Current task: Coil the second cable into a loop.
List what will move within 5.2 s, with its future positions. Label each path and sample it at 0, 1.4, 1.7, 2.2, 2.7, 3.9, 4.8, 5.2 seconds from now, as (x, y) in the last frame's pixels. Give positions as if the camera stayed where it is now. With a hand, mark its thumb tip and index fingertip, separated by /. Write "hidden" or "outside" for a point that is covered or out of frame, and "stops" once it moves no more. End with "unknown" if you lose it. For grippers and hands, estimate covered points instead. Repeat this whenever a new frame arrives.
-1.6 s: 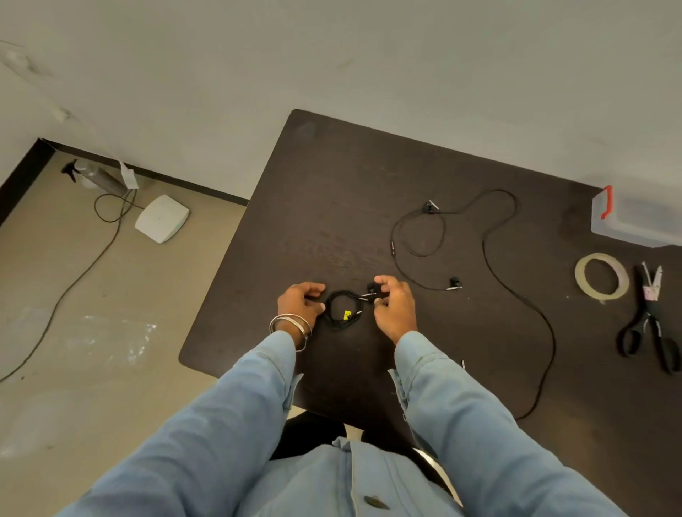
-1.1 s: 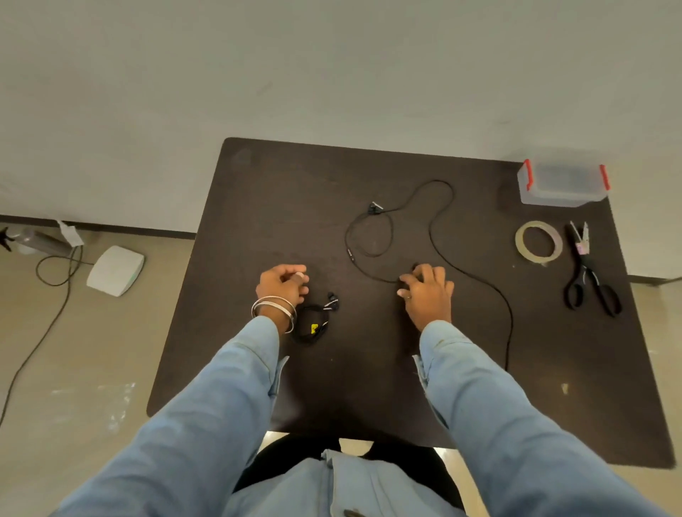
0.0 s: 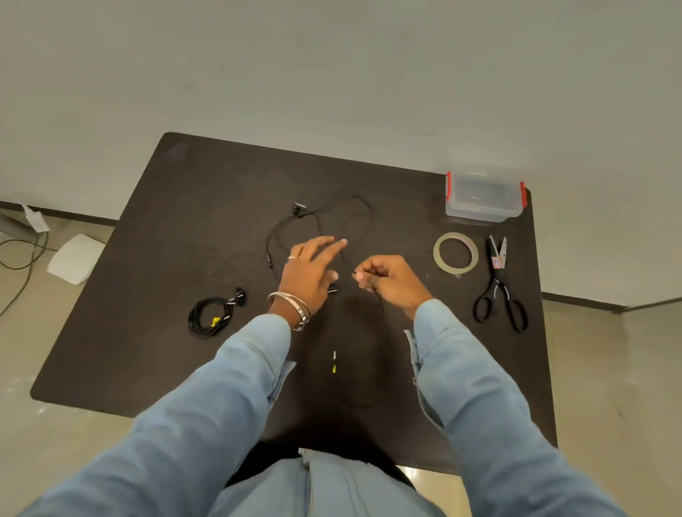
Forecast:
black wired earphones with yellow tag: (343, 256) (369, 282) (349, 278) (338, 286) (344, 225) (327, 274) (331, 274) (312, 259)
left hand: (328, 276)/(339, 246) (378, 241)/(396, 271) (314, 223)/(330, 243) (297, 195)/(311, 219) (219, 180)/(234, 196) (303, 222)/(313, 251) (305, 263)/(321, 260) (300, 221)/(320, 203)
right hand: (357, 277)/(354, 278) (420, 198)/(414, 204) (467, 218)/(467, 218) (375, 246)/(362, 259) (441, 216)/(434, 231) (329, 235)/(321, 205) (338, 234)/(320, 205) (325, 216)/(301, 229)

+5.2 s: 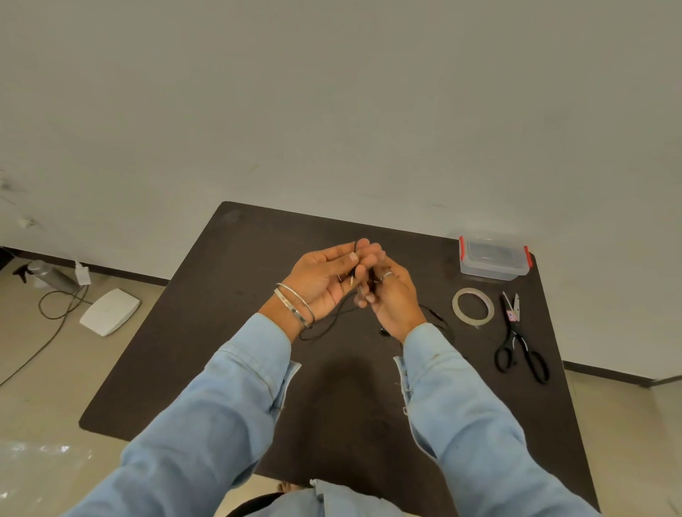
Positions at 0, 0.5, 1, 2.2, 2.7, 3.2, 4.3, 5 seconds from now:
black wired earphones with yellow tag: (357, 293) (350, 290) (377, 298) (364, 301) (355, 296) (326, 291) (327, 292) (346, 300)
left hand: (355, 258)/(370, 246) (336, 254)/(328, 231) (370, 302)/(381, 262) (359, 298)/(370, 267) (356, 281)/(374, 264) (315, 280)/(318, 249) (320, 281)/(326, 250) (349, 287)/(368, 280)
right hand: (369, 259)/(353, 266) (355, 304)/(344, 300) (377, 255)/(373, 250) (363, 264)/(363, 262) (363, 276)/(353, 279) (360, 284)/(353, 287) (355, 290)/(351, 293) (354, 265)/(356, 264)

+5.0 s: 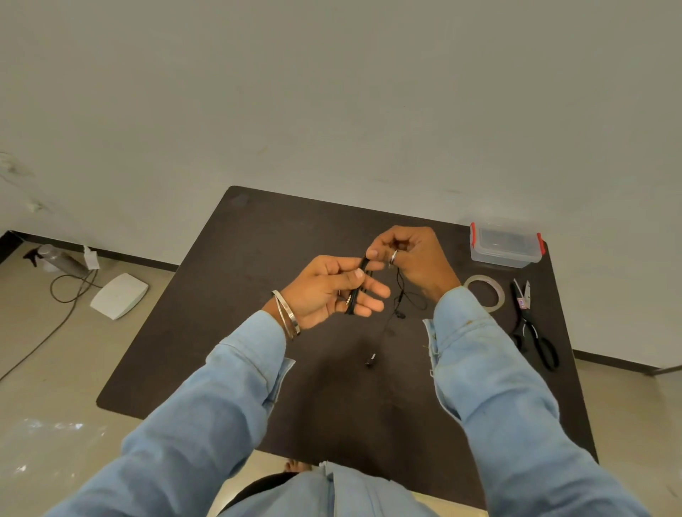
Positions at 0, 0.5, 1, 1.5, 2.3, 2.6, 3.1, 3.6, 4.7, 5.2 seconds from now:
black wired earphones with yellow tag: (360, 286) (334, 272) (325, 268) (342, 271) (360, 269) (347, 264) (344, 259) (321, 257) (348, 314) (358, 297)
left hand: (364, 273)/(383, 266) (330, 247)/(332, 230) (320, 251)/(326, 234) (338, 262)/(349, 249) (341, 238)/(372, 240) (325, 236)/(352, 236) (325, 244)/(337, 248) (310, 239)/(320, 223) (353, 311)/(369, 310) (362, 288)/(363, 278)
right hand: (368, 251)/(370, 250) (349, 309)/(337, 307) (369, 281)/(364, 281) (368, 270)/(358, 266) (368, 256)/(353, 257) (354, 256)/(340, 276) (357, 260)/(347, 269) (343, 294)/(333, 287) (368, 297)/(344, 301) (370, 282)/(367, 280)

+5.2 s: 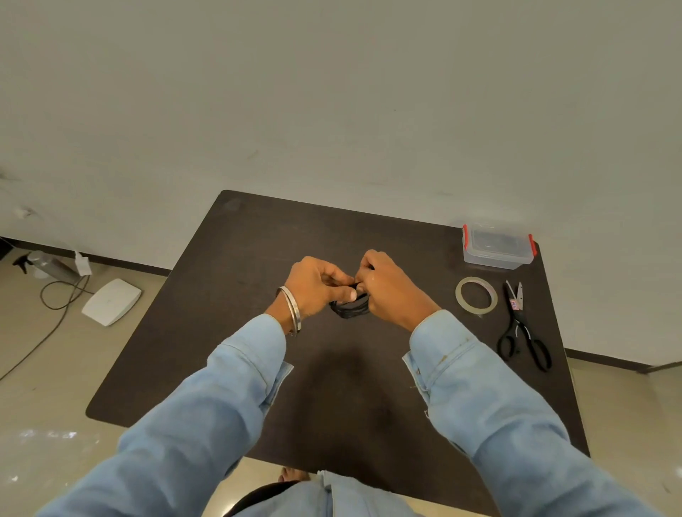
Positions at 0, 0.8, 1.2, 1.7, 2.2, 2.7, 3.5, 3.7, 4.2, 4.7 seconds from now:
left hand: (354, 292)/(354, 282) (342, 280)/(339, 276) (342, 278)/(341, 272) (340, 276)/(345, 265) (343, 281)/(347, 285) (344, 287)/(353, 280) (342, 285)/(355, 280) (342, 284)/(354, 280) (341, 283)/(352, 274) (339, 285)/(345, 280)
right hand: (362, 286)/(359, 284) (361, 267)/(345, 272) (365, 304)/(341, 293) (368, 296)/(351, 267) (352, 296)/(347, 271) (367, 280)/(362, 283) (380, 275)/(380, 266) (379, 276)/(379, 277) (363, 288)/(359, 268) (370, 301)/(359, 285)

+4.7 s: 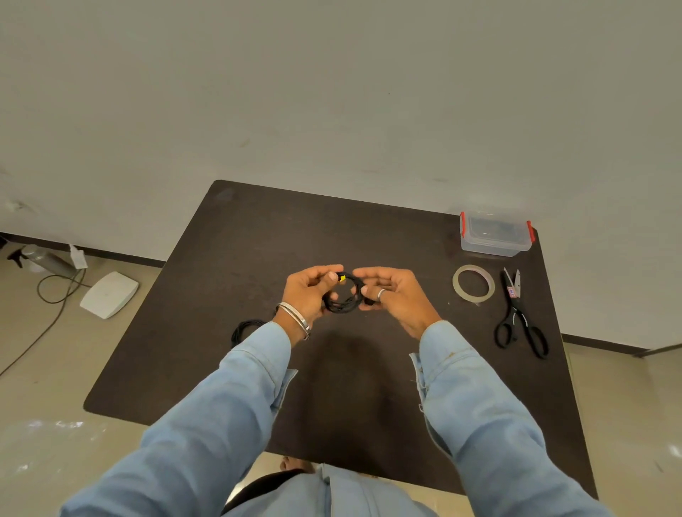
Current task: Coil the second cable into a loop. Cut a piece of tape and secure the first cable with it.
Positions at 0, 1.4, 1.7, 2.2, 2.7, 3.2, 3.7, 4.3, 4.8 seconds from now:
black wired earphones with yellow tag: (343, 292) (315, 337) (335, 334) stops
roll of clear tape: (473, 284) (473, 284) (473, 284) (473, 284) (470, 279) (428, 285) (385, 290) (379, 295) (391, 307)
left hand: (334, 276)/(340, 271) (300, 334)/(305, 323) (323, 303)/(331, 299) (410, 290)/(417, 287) (437, 284)/(440, 282) (421, 280)/(419, 273) (364, 284)/(371, 292) (369, 289)/(366, 292) (372, 296)/(376, 301)
right hand: (365, 291)/(354, 276) (351, 332)/(346, 329) (398, 322)/(394, 319) (495, 305)/(489, 291) (478, 287)/(473, 284) (433, 291)/(429, 282) (384, 293)/(378, 286) (386, 294)/(374, 284) (391, 305)/(383, 299)

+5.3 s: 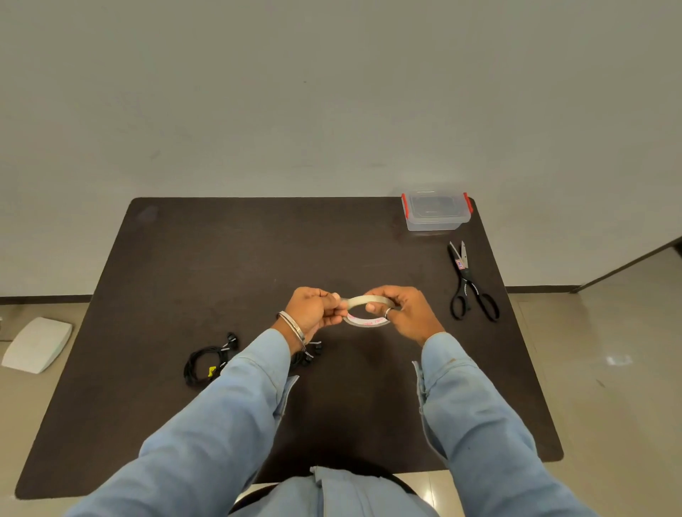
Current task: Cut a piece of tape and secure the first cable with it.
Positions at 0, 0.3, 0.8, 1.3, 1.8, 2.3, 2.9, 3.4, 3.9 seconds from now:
roll of clear tape: (369, 311) (383, 320) (386, 314) (405, 330) (405, 330) (398, 332) stops
black-handled scissors: (465, 278) (465, 278) (465, 278) (465, 278) (465, 278) (465, 278) (465, 278) (454, 284) (384, 317)
left hand: (338, 300)/(344, 304) (345, 308)/(349, 310) (336, 296)/(348, 301) (334, 310)/(338, 311) (339, 317)/(338, 317) stops
right hand: (367, 307)/(363, 298) (377, 320)/(371, 309) (388, 303)/(386, 302) (390, 326)/(387, 316) (395, 321)/(394, 311) (363, 321)/(356, 309) (465, 297)/(485, 300) (448, 303)/(470, 308) (384, 333)/(382, 341)

